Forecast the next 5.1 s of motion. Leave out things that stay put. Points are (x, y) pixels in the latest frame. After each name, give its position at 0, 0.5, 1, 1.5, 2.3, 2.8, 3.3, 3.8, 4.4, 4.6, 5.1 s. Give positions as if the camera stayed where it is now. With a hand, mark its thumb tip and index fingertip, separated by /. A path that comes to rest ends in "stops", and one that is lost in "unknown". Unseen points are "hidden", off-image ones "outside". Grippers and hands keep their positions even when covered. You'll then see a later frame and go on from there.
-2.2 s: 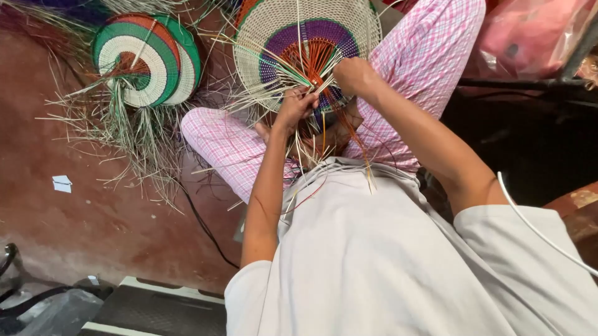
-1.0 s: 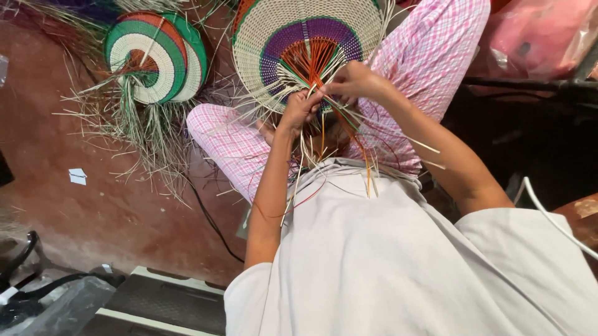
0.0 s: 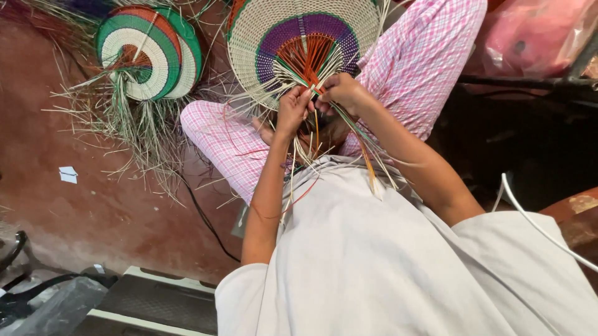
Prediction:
left hand: (310, 91)/(313, 91) (304, 99)/(304, 105) (304, 98)/(306, 98) (307, 107)/(302, 111) (342, 153)/(343, 137) (299, 202)/(308, 164) (241, 127)/(228, 107) (353, 103)/(358, 98) (290, 59)/(264, 79) (291, 86)/(285, 93) (273, 75)/(281, 83)
right hand: (320, 98)/(323, 87) (314, 97)/(320, 93) (309, 80)/(317, 97) (309, 88)/(317, 92) (303, 86)/(317, 89) (296, 71)/(308, 85) (297, 77)/(309, 88) (309, 92)/(313, 93) (318, 64)/(319, 102) (314, 69)/(312, 99) (311, 71)/(311, 98)

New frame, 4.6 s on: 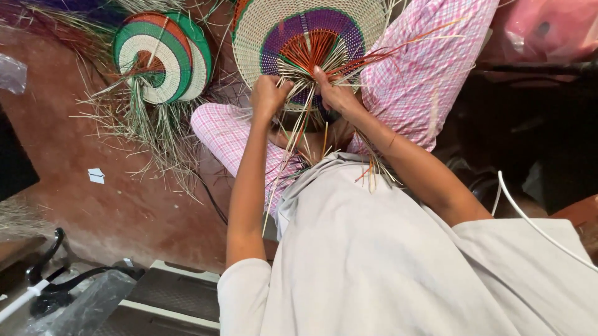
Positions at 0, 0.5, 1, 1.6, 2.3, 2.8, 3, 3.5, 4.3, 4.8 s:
left hand: (296, 87)/(291, 94) (275, 78)/(284, 86) (297, 91)/(298, 98) (299, 90)/(300, 97) (317, 109)/(310, 110) (328, 131)/(316, 128) (291, 153)/(288, 157) (183, 125)/(177, 127) (267, 165)/(268, 160) (281, 116)/(239, 78)
right hand: (316, 70)/(316, 100) (314, 71)/(316, 98) (313, 71)/(319, 101) (311, 73)/(320, 98) (308, 74)/(316, 95) (323, 95)/(320, 87) (325, 92)/(322, 86) (325, 91)/(329, 93) stops

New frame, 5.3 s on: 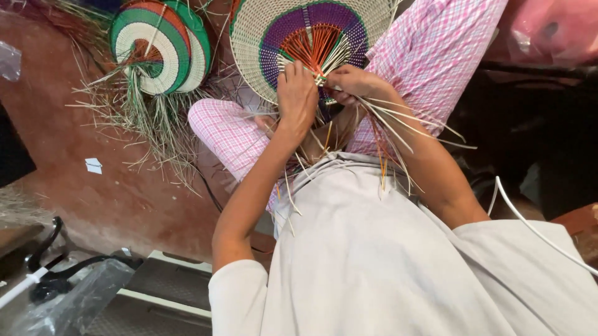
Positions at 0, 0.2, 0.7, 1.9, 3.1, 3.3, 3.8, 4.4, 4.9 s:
left hand: (304, 82)/(303, 85) (320, 111)/(310, 105) (317, 88)/(317, 92) (318, 91)/(318, 94) (319, 91)/(317, 97) (314, 89)/(314, 92) (318, 84)/(317, 92) (319, 78)/(314, 93) (321, 79)/(308, 96)
right hand: (325, 83)/(338, 93) (326, 84)/(330, 94) (328, 86)/(330, 95) (326, 89)/(331, 99) (327, 99)/(334, 95) (342, 97)/(344, 96) (322, 83)/(328, 70) (331, 106)/(344, 104) (334, 81)/(335, 84)

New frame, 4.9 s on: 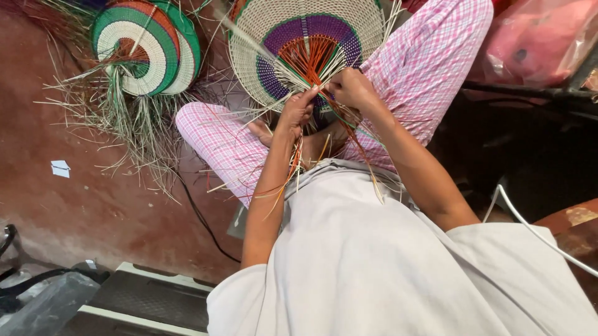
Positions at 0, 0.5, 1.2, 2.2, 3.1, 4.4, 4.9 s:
left hand: (319, 85)/(305, 101) (322, 90)/(302, 104) (314, 83)/(307, 110) (315, 86)/(313, 109) (326, 88)/(318, 98) (314, 101)/(312, 110) (314, 96)/(317, 99)
right hand: (329, 89)/(329, 91) (314, 83)/(314, 85) (342, 95)/(342, 101) (335, 76)/(344, 83) (337, 90)/(339, 84) (308, 100)/(300, 83) (354, 104)/(335, 108)

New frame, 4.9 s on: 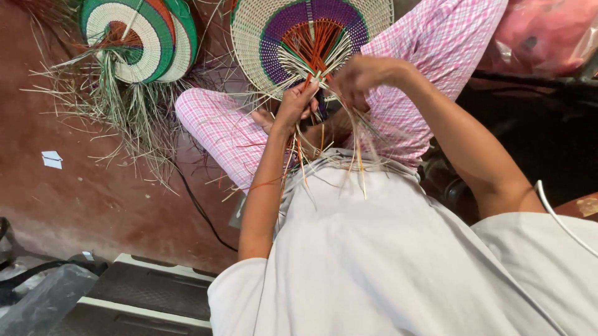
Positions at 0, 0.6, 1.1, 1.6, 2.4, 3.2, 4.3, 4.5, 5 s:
left hand: (318, 83)/(320, 87) (314, 86)/(317, 90) (312, 94)/(317, 103) (308, 88)/(310, 83) (308, 112)/(310, 116) (301, 110)/(294, 76) (306, 86)/(310, 91) (306, 77)/(306, 85) (302, 86)/(301, 97)
right hand: (359, 92)/(339, 96) (322, 92)/(328, 100) (319, 101)/(327, 85) (313, 86)/(325, 82) (318, 93)/(327, 83) (313, 83)/(321, 78) (315, 65)/(327, 83) (310, 66)/(330, 72) (309, 77)/(334, 78)

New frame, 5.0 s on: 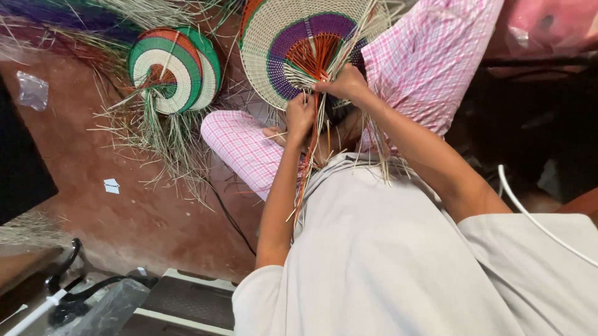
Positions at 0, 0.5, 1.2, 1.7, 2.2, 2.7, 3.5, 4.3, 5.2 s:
left hand: (310, 97)/(310, 107) (310, 102)/(307, 114) (317, 89)/(317, 101) (329, 112)/(329, 118) (379, 94)/(365, 111) (338, 100)/(365, 68) (295, 169)/(285, 181) (263, 120)/(259, 106) (320, 102)/(302, 91)
right hand: (314, 88)/(338, 85) (318, 87)/(342, 81) (319, 87)/(343, 73) (317, 86)/(339, 83) (316, 84)/(312, 74) (332, 95)/(331, 94) (334, 97)/(336, 83) (325, 95)/(323, 91) (328, 87)/(328, 90)

